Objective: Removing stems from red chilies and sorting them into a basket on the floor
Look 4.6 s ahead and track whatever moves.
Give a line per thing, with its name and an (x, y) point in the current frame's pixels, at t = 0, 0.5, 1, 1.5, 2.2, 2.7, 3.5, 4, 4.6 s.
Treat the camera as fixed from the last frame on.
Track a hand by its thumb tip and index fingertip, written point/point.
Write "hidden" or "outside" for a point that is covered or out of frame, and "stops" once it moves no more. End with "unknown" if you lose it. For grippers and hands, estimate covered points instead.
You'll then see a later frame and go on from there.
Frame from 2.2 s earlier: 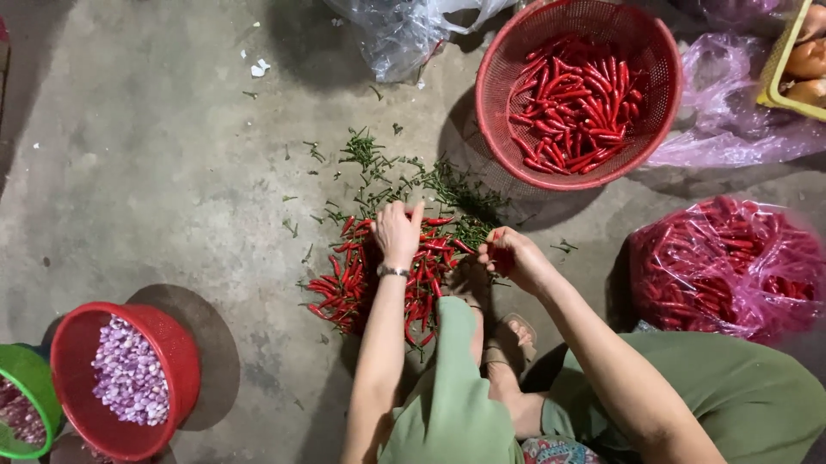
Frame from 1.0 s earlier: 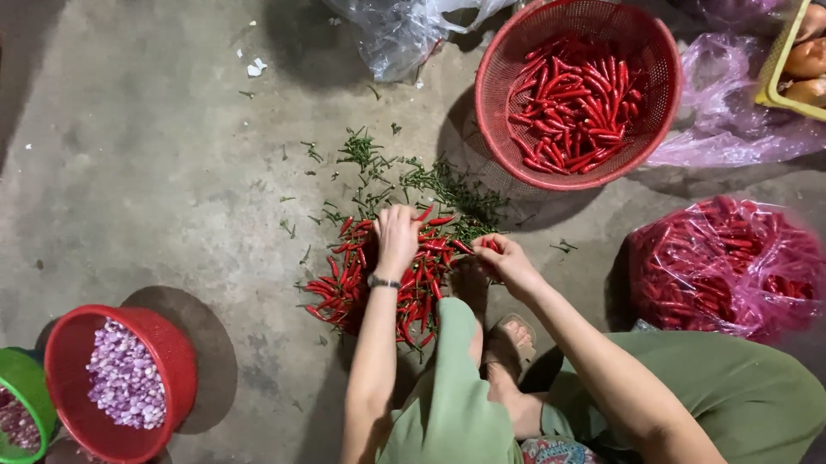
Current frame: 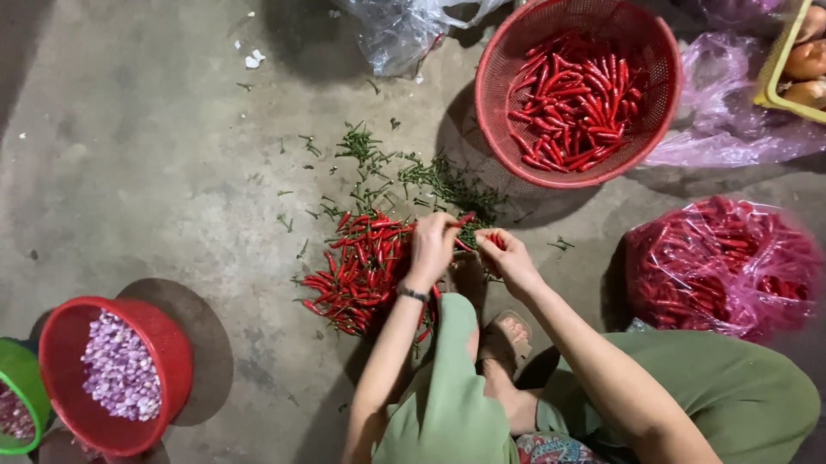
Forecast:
handful of red chilies: (496, 240) (492, 261) (490, 268) (488, 269) (481, 249) (482, 252) (501, 240) (499, 253) (492, 243)
left hand: (457, 228)/(456, 226) (477, 260)/(479, 263) (398, 236)/(397, 232) (371, 230)/(367, 222) (455, 256)/(461, 258) (459, 257)/(459, 255) (470, 267)/(469, 273) (434, 222)/(445, 230) (467, 265)/(461, 263)
right hand: (478, 237)/(478, 237) (482, 230)/(480, 245) (479, 241)/(462, 245) (485, 238)/(475, 248) (464, 253)/(466, 249) (463, 265)/(473, 259) (481, 239)/(479, 234) (490, 230)/(492, 243) (473, 244)/(477, 244)

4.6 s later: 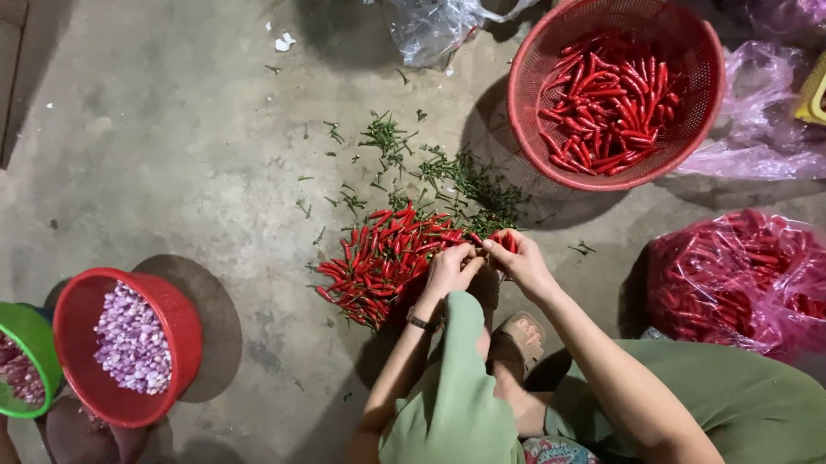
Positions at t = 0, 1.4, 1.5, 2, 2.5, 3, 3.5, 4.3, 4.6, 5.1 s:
handful of red chilies: (506, 242) (491, 264) (491, 264) (497, 265) (508, 256) (495, 264) (532, 212) hidden hidden hidden
left hand: (480, 263)/(474, 261) (468, 268)/(481, 252) (462, 266)/(467, 265) (482, 282)/(478, 290) (407, 217)/(404, 212) (381, 217)/(376, 210) (416, 212)/(404, 212) (471, 268)/(475, 273) (493, 272)/(497, 274) (428, 207)/(424, 204)
right hand: (487, 243)/(491, 242) (473, 274)/(479, 277) (474, 268)/(480, 273) (485, 250)/(489, 264) (490, 240)/(498, 252) (486, 246)/(486, 254) (554, 186)/(526, 184) (485, 239)/(485, 244) (493, 236)/(489, 251) (480, 246)/(480, 240)

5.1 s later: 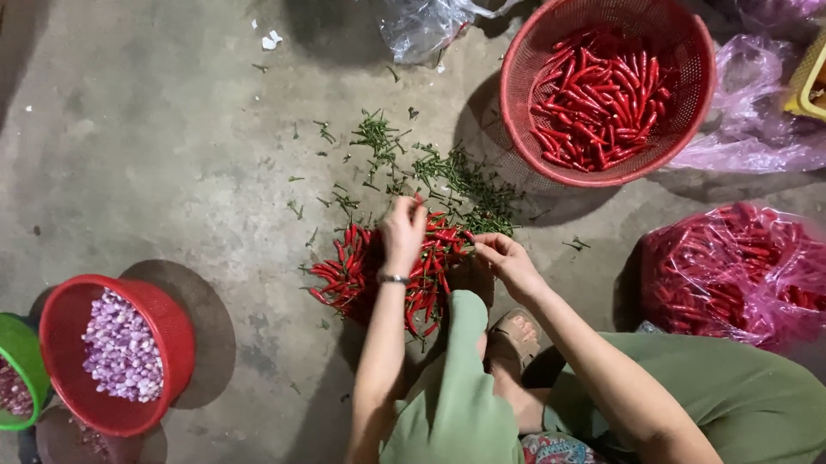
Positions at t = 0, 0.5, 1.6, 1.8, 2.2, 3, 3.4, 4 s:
handful of red chilies: (490, 249) (482, 255) (483, 246) (482, 247) (482, 261) (503, 240) stops
left hand: (422, 208)/(418, 205) (473, 263)/(476, 268) (429, 236)/(429, 231) (462, 268)/(458, 258) (474, 273)/(474, 280) (474, 257)/(473, 251) (485, 243)/(491, 252) (463, 239)/(457, 237)
right hand: (475, 247)/(475, 240) (481, 236)/(477, 244) (468, 247)/(467, 241) (466, 250)/(468, 248) (480, 239)/(479, 253) (481, 240)/(482, 238) (502, 219)/(498, 233) (485, 243)/(486, 237)

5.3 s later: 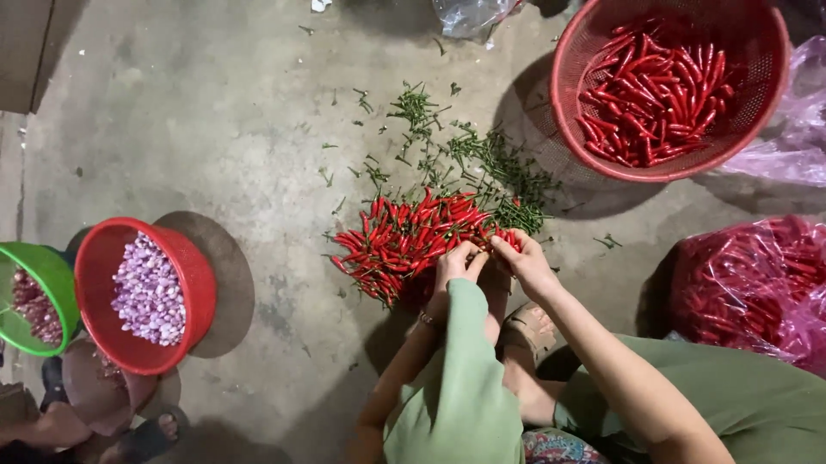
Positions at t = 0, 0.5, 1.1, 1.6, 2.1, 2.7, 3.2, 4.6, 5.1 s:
handful of red chilies: (508, 240) (512, 238) (509, 233) (522, 235) (517, 235) (526, 232) (524, 234) (532, 238) (518, 237)
left hand: (486, 258)/(481, 257) (433, 236)/(431, 226) (471, 238)/(477, 237) (457, 228)/(455, 220) (493, 261)/(489, 255) (497, 251)/(492, 243) (497, 252)/(497, 259) (478, 232)/(475, 216) (469, 223)/(474, 216)
right hand: (494, 237)/(500, 243) (496, 241)/(497, 239) (489, 234)/(490, 229) (498, 234)/(502, 228) (497, 232)/(502, 232) (510, 221)/(514, 232) (508, 225)/(512, 233) (525, 220)/(528, 231) (498, 238)/(504, 232)

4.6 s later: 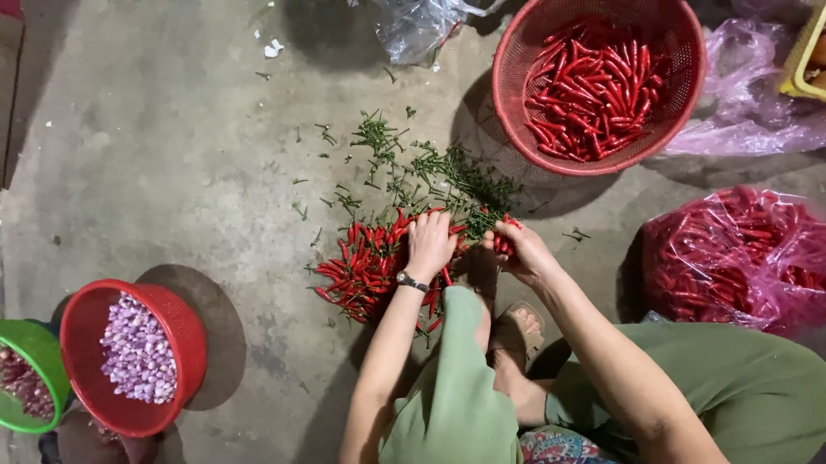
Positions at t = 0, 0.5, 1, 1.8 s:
left hand: (455, 237)/(450, 222) (446, 229)/(449, 222) (468, 244)/(469, 234) (460, 239)/(460, 230)
right hand: (496, 220)/(500, 230) (475, 240)/(480, 234) (484, 223)/(488, 223) (489, 216)/(493, 223)

